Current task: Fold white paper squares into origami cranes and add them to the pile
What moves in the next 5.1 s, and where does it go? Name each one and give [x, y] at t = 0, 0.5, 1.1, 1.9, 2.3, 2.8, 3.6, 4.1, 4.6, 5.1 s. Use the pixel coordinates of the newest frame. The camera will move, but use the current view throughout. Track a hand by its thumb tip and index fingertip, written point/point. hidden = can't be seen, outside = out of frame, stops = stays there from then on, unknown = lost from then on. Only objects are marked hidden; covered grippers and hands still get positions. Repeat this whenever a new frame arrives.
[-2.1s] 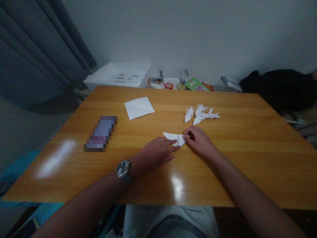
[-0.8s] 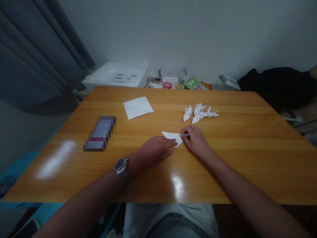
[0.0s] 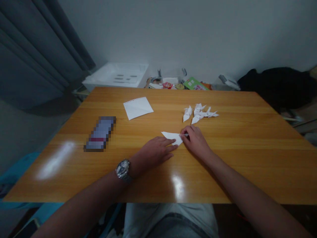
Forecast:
folded white paper: [175, 138] [175, 137] [171, 132] [171, 132] [171, 132] [171, 132] [171, 132] [171, 132] [170, 131] [170, 129]
left hand: [173, 155]/[177, 148] [173, 155]/[179, 147] [170, 152]/[175, 141] [170, 152]/[174, 142] unknown
right hand: [182, 134]/[182, 136] [181, 134]/[182, 135] [180, 143]/[173, 135] [184, 141]/[176, 133] [186, 136]/[180, 128] [188, 132]/[184, 124] [182, 152]/[174, 138] [186, 137]/[181, 127] [185, 137]/[181, 129] [184, 143]/[179, 140]

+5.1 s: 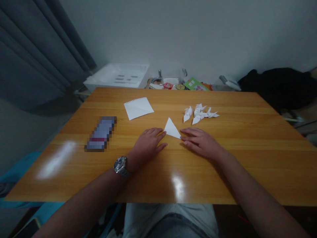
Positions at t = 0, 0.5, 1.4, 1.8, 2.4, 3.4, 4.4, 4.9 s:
folded white paper: [171, 130] [172, 132] [169, 137] [170, 139] [170, 139] [174, 138] [171, 138] [168, 146]
left hand: [166, 144]/[166, 133] [164, 140]/[163, 132] [163, 143]/[165, 131] [168, 146]/[169, 136] [169, 145]/[170, 138] [168, 141]/[169, 139] [166, 136]/[166, 135] [169, 140]/[167, 141]
right hand: [185, 143]/[180, 140] [181, 151]/[175, 147] [181, 142]/[174, 135] [179, 144]/[174, 141] [179, 142]/[175, 141] [181, 138]/[177, 135] [176, 143]/[175, 143] [174, 147]/[174, 147]

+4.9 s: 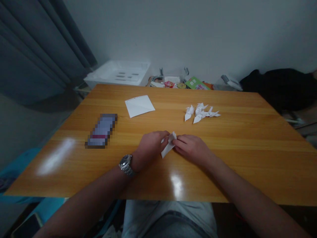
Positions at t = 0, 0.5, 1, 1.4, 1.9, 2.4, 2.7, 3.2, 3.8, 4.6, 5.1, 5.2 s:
folded white paper: [169, 145] [170, 145] [173, 145] [177, 142] [171, 141] [171, 141] [173, 144] [175, 149] [177, 151] [173, 147] [176, 139] [176, 139]
left hand: [169, 138]/[167, 139] [168, 138]/[170, 137] [172, 139]/[173, 135] [174, 137]/[177, 135] [170, 132]/[167, 132] [171, 135]/[169, 130] [173, 136]/[170, 132] [174, 137]/[172, 140] [175, 137]/[174, 142] [171, 132]/[170, 136] stops
right hand: [175, 145]/[175, 145] [178, 144]/[174, 142] [179, 143]/[173, 139] [179, 144]/[175, 138] [179, 144]/[174, 140] [180, 137]/[178, 131] [178, 140]/[176, 139] [176, 140]/[175, 141] [177, 141]/[177, 144] [179, 139]/[177, 144] [183, 133]/[180, 140] [184, 133]/[181, 138]

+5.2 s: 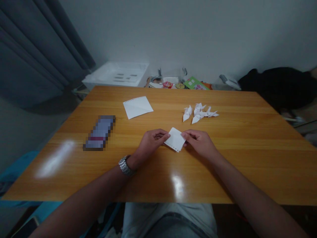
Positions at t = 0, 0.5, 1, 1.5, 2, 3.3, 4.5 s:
folded white paper: [175, 139] [177, 147] [179, 144] [176, 140] [173, 140] [173, 139] [176, 141]
left hand: [171, 136]/[170, 137] [174, 141]/[173, 143] [172, 139]/[171, 142] [170, 136]/[169, 139] [173, 142]/[171, 138] [172, 148]/[173, 139] [174, 152]/[176, 146]
right hand: [182, 133]/[180, 139] [178, 138]/[176, 139] [181, 133]/[180, 136] [180, 135]/[178, 134] [178, 137]/[175, 137] [179, 143]/[175, 138] [182, 140]/[181, 141]

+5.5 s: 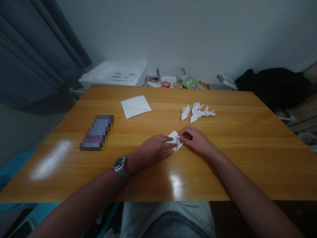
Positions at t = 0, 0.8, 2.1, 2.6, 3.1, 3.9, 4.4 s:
left hand: [172, 153]/[177, 147] [172, 154]/[176, 148] [171, 154]/[178, 148] [171, 161]/[177, 152] stops

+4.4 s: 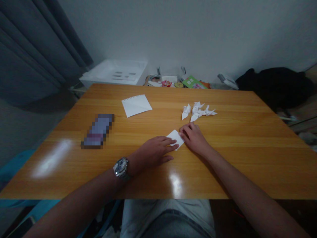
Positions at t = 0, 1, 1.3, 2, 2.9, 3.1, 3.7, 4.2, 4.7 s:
left hand: [173, 158]/[179, 148] [173, 158]/[180, 149] [173, 157]/[181, 146] [170, 149]/[172, 140] [171, 143]/[169, 142] [171, 146]/[168, 143] [170, 139]/[169, 140] [170, 142]/[167, 143] [169, 138]/[167, 140]
right hand: [181, 133]/[181, 134] [181, 133]/[180, 135] [179, 137]/[177, 133] [177, 139]/[173, 137] [175, 145]/[172, 141] [175, 145]/[171, 140] [175, 141]/[172, 139] stops

